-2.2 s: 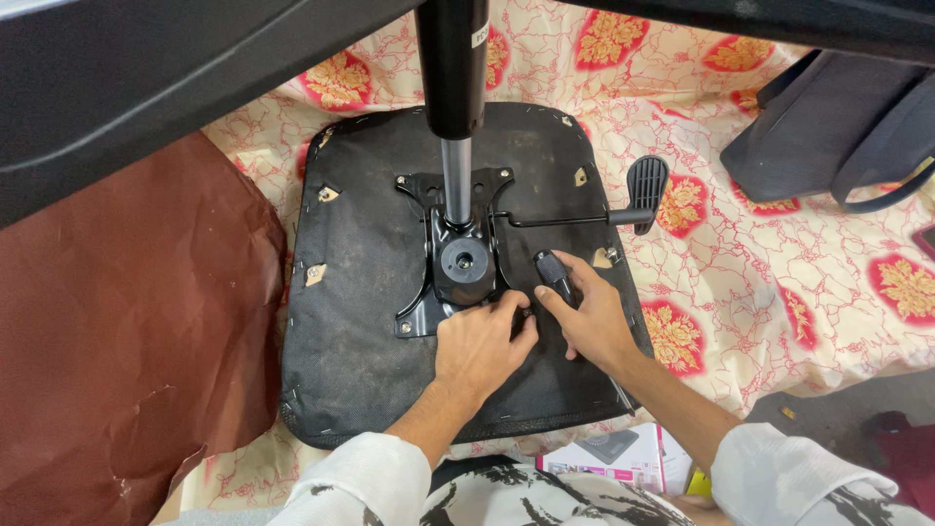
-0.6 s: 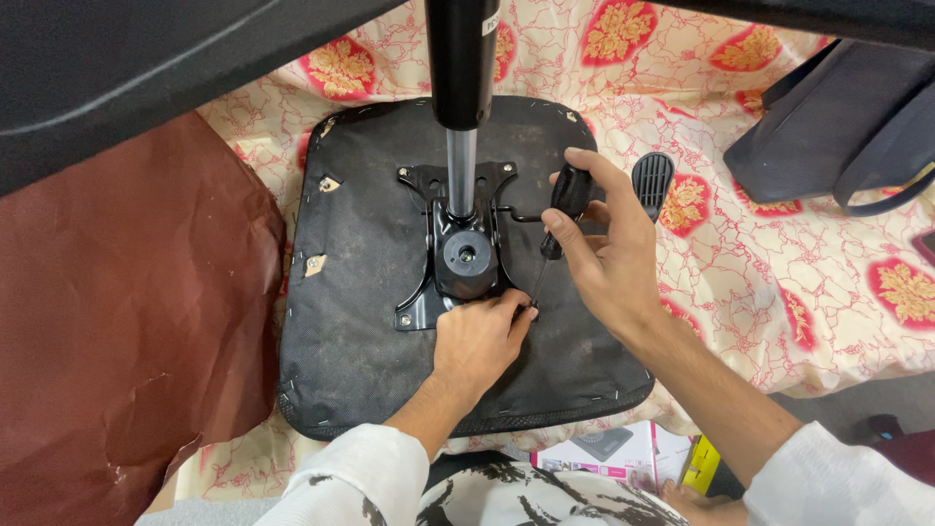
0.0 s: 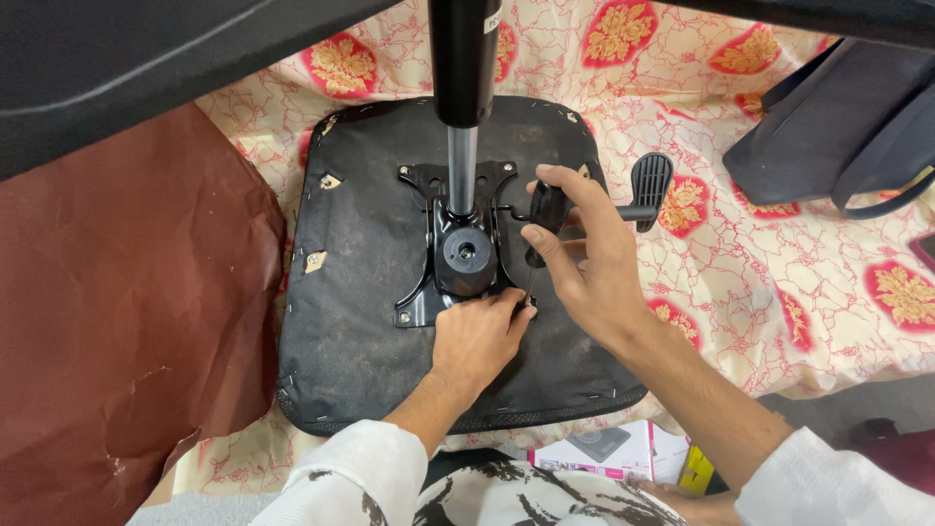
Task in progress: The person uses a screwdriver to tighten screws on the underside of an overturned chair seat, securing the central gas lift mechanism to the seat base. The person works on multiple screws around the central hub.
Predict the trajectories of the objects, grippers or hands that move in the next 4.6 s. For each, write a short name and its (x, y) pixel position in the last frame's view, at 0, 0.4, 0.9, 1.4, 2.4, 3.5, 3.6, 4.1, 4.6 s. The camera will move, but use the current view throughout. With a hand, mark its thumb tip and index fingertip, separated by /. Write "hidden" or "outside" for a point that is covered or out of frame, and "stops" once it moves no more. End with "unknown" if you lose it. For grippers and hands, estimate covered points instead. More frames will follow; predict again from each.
black-handled screwdriver: (542, 231) (543, 226) (533, 236) (541, 219) (533, 232) (546, 229) (546, 227) (547, 229) (587, 248)
right hand: (528, 232)/(545, 173) (530, 226)/(548, 164) (521, 240)/(532, 179) (534, 222)/(544, 159) (506, 235)/(524, 182) (523, 223)/(533, 185) (526, 220)/(532, 185) (522, 243)/(529, 188) (555, 240)/(557, 197)

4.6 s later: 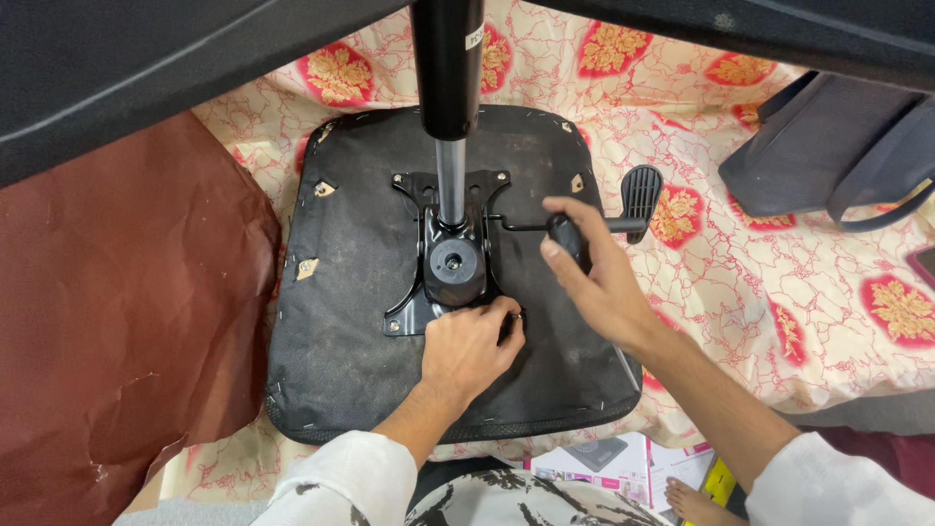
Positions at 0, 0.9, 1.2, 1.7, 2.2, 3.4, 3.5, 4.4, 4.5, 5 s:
black-handled screwdriver: (577, 260) (585, 321) stops
right hand: (546, 252)/(548, 209) (546, 292)/(540, 270) stops

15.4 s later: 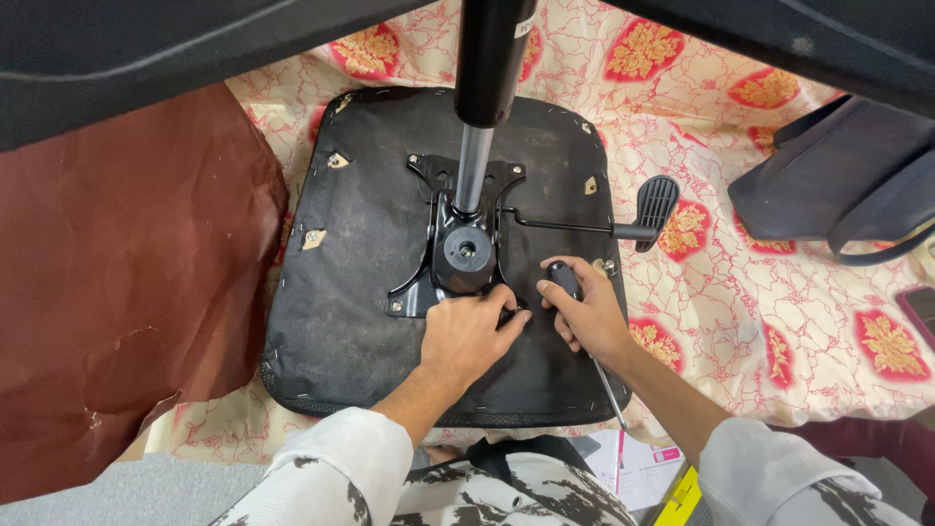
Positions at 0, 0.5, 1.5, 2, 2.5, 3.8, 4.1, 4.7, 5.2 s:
black-handled screwdriver: (580, 319) (581, 320) (581, 320) (553, 308) (541, 319) (607, 346) stops
left hand: (526, 315)/(506, 308) (521, 313)/(507, 305) (518, 313)/(504, 307) (519, 323)/(494, 316) (501, 327)/(487, 322) (518, 313)/(507, 305) (522, 316)/(509, 306) (521, 318)/(520, 302) (523, 318)/(513, 313)
right hand: (541, 287)/(543, 270) (540, 286)/(542, 269) (539, 293)/(544, 275) (515, 314)/(535, 314) (523, 317)/(516, 307) (552, 307)/(550, 285) stops

